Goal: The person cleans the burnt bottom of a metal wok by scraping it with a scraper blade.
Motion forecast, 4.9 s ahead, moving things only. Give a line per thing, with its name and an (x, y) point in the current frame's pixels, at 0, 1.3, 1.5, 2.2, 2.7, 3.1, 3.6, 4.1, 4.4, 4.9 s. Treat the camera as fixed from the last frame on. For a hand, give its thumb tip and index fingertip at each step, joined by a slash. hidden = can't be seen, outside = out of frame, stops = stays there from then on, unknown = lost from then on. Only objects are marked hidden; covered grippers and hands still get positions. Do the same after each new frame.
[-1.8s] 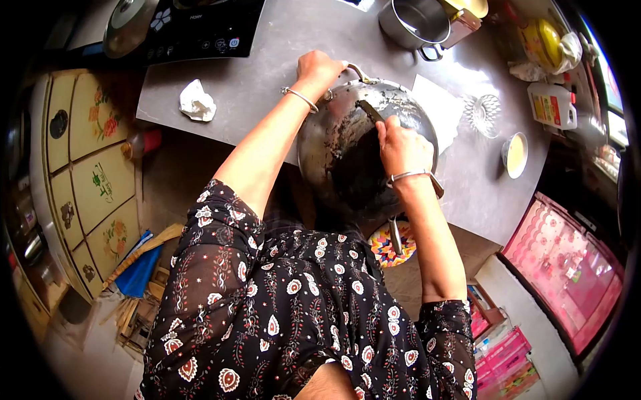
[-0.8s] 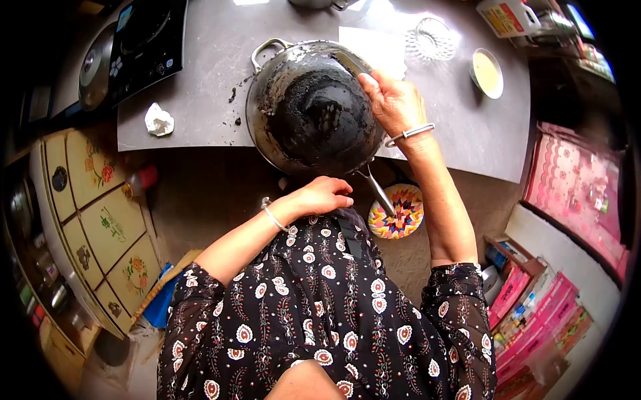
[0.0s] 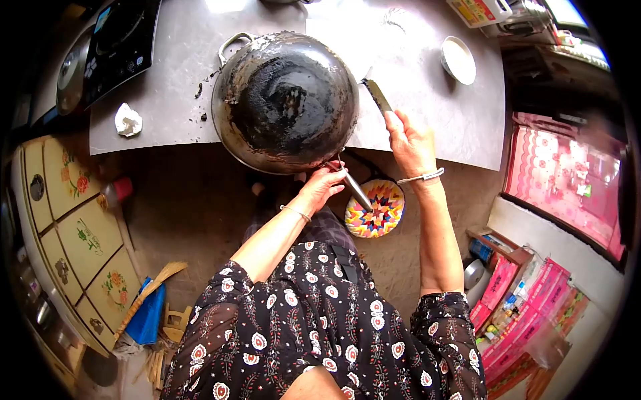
metal wok with burnt bottom: (285, 103) (249, 132) (241, 140) (247, 157) (255, 157) stops
dark scraper blade: (381, 102) (308, 77) (306, 74) (302, 60) (299, 70) hidden hidden hidden hidden (281, 96)
left hand: (346, 171)/(346, 166) (265, 216)/(268, 222) (262, 225)/(273, 230) (276, 241)/(277, 238) (295, 240)/(286, 240) (295, 240)/(287, 240) (297, 240)/(291, 241) (298, 239)/(295, 238) stops
right hand: (391, 118)/(393, 120) (314, 88)/(325, 90) (311, 85)/(322, 89) (309, 72)/(321, 77) (302, 78)/(316, 87) (289, 99)/(305, 106) (281, 87)/(301, 92) (286, 87)/(303, 88) (285, 98)/(305, 101) (291, 107)/(310, 108)

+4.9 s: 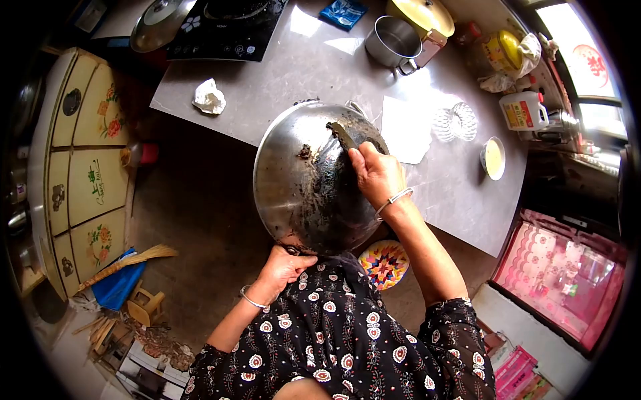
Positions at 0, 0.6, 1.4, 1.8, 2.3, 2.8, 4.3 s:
dark scraper blade: (347, 141) hidden hidden (354, 121) (356, 120) (354, 135) hidden
right hand: (351, 152)/(363, 157) (352, 161)/(363, 165) (336, 171)/(351, 175) (361, 139)/(371, 146) (363, 136)/(372, 144) (359, 145)/(369, 154) (367, 141)/(376, 149)

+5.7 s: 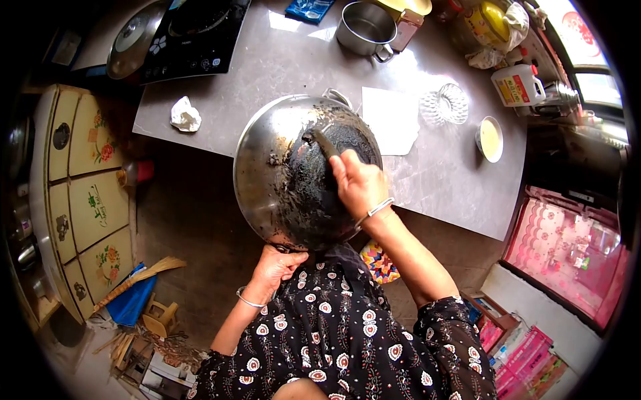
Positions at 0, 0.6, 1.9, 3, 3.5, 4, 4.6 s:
dark scraper blade: (327, 148) (309, 153) hidden hidden hidden hidden (316, 150)
right hand: (332, 161)/(345, 168) (322, 157)/(337, 163) (327, 140)/(341, 143) (314, 165)/(330, 167) (324, 143)/(341, 146) (321, 147)/(337, 149) (324, 163)/(341, 165)

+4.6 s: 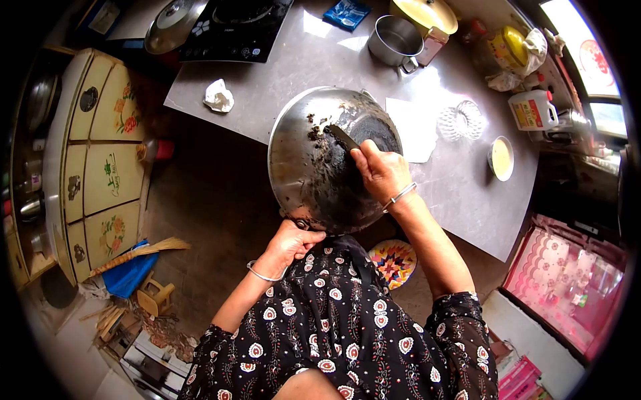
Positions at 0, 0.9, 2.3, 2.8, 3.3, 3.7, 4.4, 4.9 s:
dark scraper blade: (346, 141) (348, 153) (340, 163) (343, 164) (342, 178) (341, 195) (338, 165) (332, 149)
right hand: (351, 153)/(366, 158) (356, 164)/(370, 169) (348, 175)/(365, 178) (351, 174)/(366, 176) (349, 185)/(366, 188) (350, 199)/(366, 200) (347, 176)/(363, 178) (343, 162)/(359, 164)

